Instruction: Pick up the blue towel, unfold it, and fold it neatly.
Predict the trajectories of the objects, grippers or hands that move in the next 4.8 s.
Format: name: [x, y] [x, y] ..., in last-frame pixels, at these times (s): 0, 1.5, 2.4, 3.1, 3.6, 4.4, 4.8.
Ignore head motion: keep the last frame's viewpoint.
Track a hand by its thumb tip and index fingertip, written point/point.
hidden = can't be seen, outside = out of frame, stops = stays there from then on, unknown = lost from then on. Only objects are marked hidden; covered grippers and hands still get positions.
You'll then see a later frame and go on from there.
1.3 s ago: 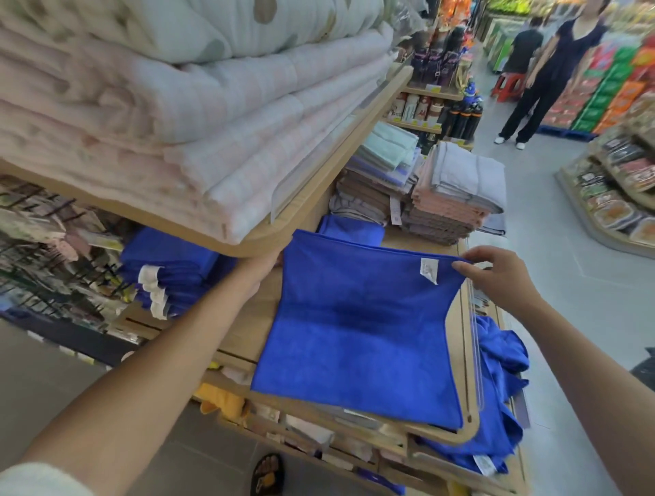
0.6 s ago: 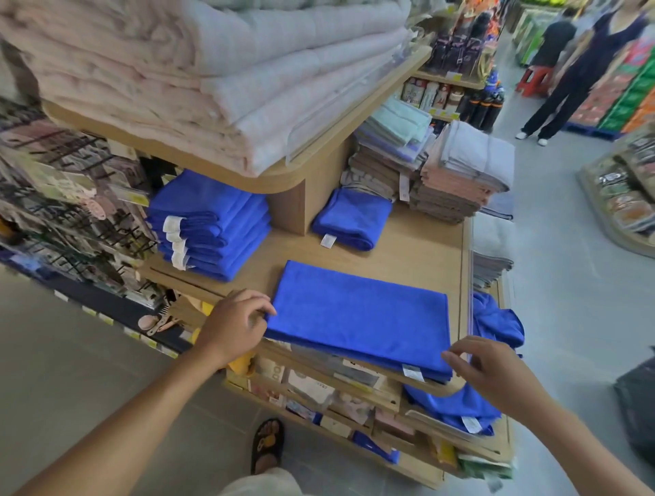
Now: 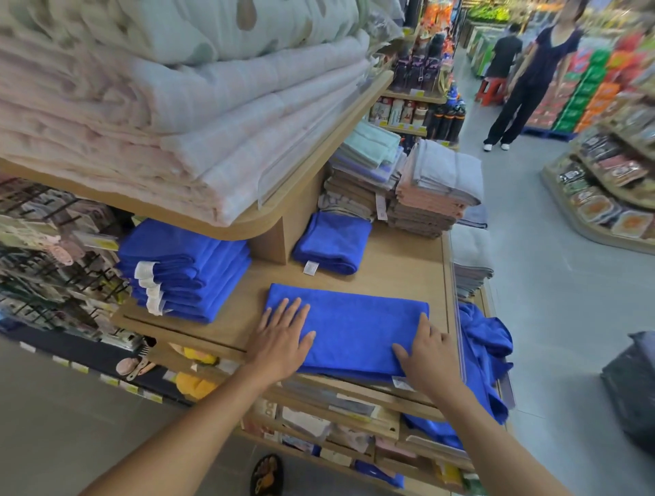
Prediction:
blue towel with white tag: [350, 330] [326, 327] [329, 326] [345, 274] [339, 233] [351, 232] [353, 233]
left hand: [311, 331]/[304, 302] [285, 300]/[296, 292] [301, 326]/[281, 304] [325, 292]/[329, 288] [310, 247]/[314, 250] [326, 245]/[323, 246] [381, 330]/[384, 310]
right hand: [395, 341]/[427, 313] [338, 269]/[354, 264] [338, 308]/[357, 322] [355, 261]/[363, 243] [352, 227]/[364, 234] [378, 240]/[382, 247] [469, 302]/[460, 295]

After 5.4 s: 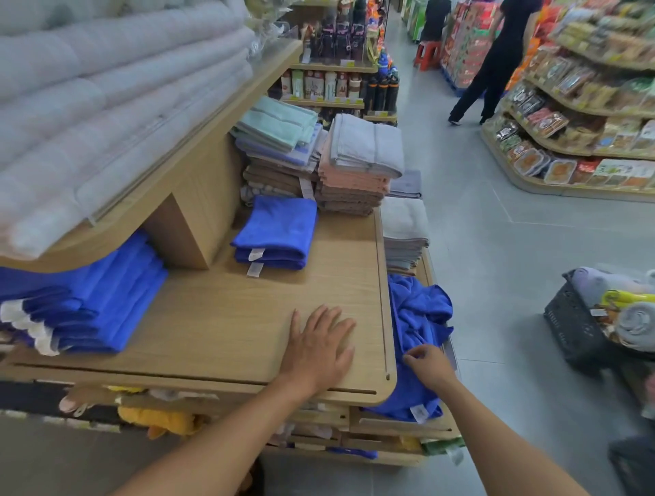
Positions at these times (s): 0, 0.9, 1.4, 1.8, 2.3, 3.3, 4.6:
blue towel with white tag: [412, 348] [402, 362] [320, 342] [297, 332] [291, 310] [327, 313] [299, 375]
left hand: [352, 344]/[351, 317] [375, 331]/[378, 326] [270, 279]/[297, 285] [239, 294]/[247, 289] [260, 353]/[300, 338] [298, 308]/[313, 325] [318, 308]/[314, 287]
right hand: [405, 357]/[407, 361] [405, 283]/[398, 301] [411, 365]/[401, 312] [432, 322]/[424, 310] [271, 349]/[296, 340] [299, 418]/[314, 347] [343, 390]/[341, 396]

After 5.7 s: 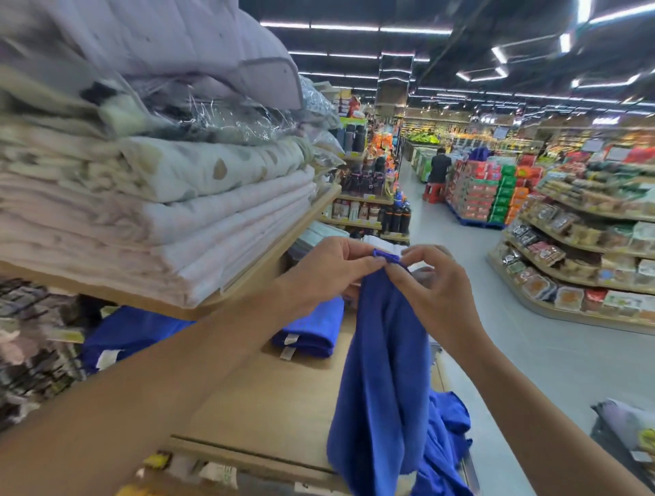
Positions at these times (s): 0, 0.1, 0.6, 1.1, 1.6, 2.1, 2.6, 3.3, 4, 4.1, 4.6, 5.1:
blue towel with white tag: [383, 373] [372, 366] [349, 308] [321, 277] [307, 254] [318, 285] [308, 293] [321, 284] [301, 297] [300, 293] [302, 296] [302, 290]
left hand: [381, 260]/[396, 263] [382, 248]/[396, 252] [377, 182]/[389, 190] [317, 121]/[334, 122] [333, 119]/[349, 124] [337, 129]/[351, 134] [327, 144]/[342, 148] [337, 137]/[352, 141] [321, 135]/[336, 139] [323, 137]/[339, 139] [328, 153]/[345, 156] [321, 154]/[335, 156]
right hand: [390, 266]/[399, 270] [388, 260]/[399, 267] [369, 246]/[369, 254] [372, 259]/[378, 290] [336, 256]/[337, 241] [330, 262]/[335, 277] [360, 271]/[367, 271] [420, 274]/[404, 250] [361, 270]/[356, 261] [364, 272]/[341, 267] [337, 294]/[330, 294] [335, 268]/[334, 257]

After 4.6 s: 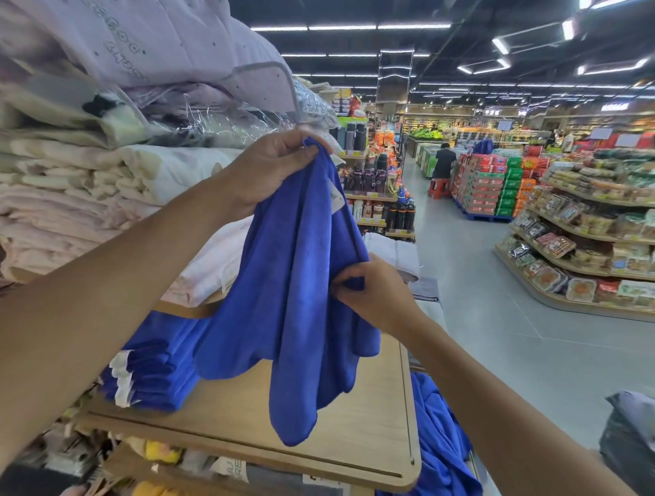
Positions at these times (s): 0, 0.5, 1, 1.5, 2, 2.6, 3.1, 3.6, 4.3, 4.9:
blue towel with white tag: [299, 291] [299, 285] [308, 298] [327, 310] [339, 299] [325, 294] [335, 301] [326, 300] [319, 309] [303, 290]
left hand: [318, 151]/[334, 153] [312, 153]/[325, 155] [332, 177]/[346, 175] [342, 179]/[352, 181] [339, 151]/[352, 156] [320, 141]/[332, 146] [305, 149]/[315, 154] [281, 155]/[292, 158] [270, 176]/[278, 175] [256, 152]/[262, 153]
right hand: [335, 289]/[327, 289] [330, 263]/[330, 253] [330, 217]/[331, 216] [347, 217]/[356, 220] [338, 227]/[354, 237] [345, 284]/[392, 289] [375, 279]/[400, 282] [400, 304]/[420, 300] [400, 316]/[423, 324] [377, 354]/[353, 303]

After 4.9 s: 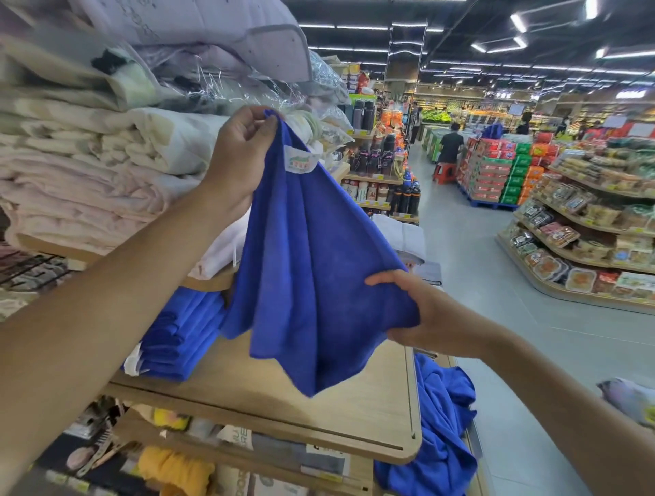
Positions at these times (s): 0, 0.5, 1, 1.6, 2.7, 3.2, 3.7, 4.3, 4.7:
blue towel with white tag: [317, 266] [306, 260] [298, 251] [288, 256] [319, 370] [300, 415] [295, 424] [298, 416] [306, 382]
left hand: [273, 121]/[279, 122] [273, 107]/[279, 109] [298, 104]/[306, 107] [293, 117]/[300, 120] [239, 241]/[246, 240] [191, 322]/[196, 321] [196, 373]/[202, 369] [183, 355]/[192, 352] [236, 307]/[240, 308]
right hand: [389, 332]/[367, 281] [372, 274]/[357, 256] [321, 273]/[297, 262] [291, 288]/[315, 292] [415, 353]/[452, 348] [399, 395]/[425, 406] [377, 400]/[378, 400] [408, 389]/[408, 412] [386, 334]/[388, 348]

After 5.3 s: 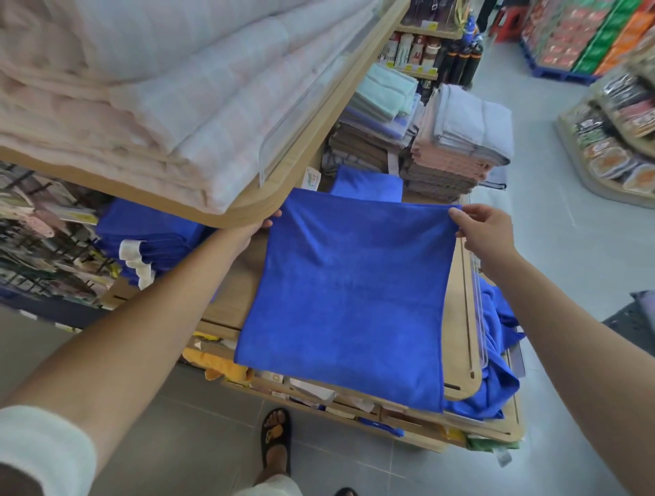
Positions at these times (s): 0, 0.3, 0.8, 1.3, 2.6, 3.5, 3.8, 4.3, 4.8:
blue towel with white tag: [350, 295] [350, 302] [343, 347] [345, 324] [373, 302] [344, 299] [341, 300] [365, 236] [363, 192]
left hand: [270, 198]/[276, 197] [254, 208]/[262, 207] [228, 351]/[239, 349] [309, 309]/[305, 279] [383, 321]/[381, 288] [307, 289]/[305, 265] [309, 290]/[304, 263] [337, 242]/[340, 237] [333, 202]/[321, 187]
right hand: [454, 210]/[454, 213] [465, 242]/[464, 230] [420, 413]/[416, 392] [381, 322]/[404, 293] [414, 266]/[417, 257] [357, 286]/[384, 293] [343, 287]/[357, 283] [377, 221]/[383, 211] [379, 194]/[386, 193]

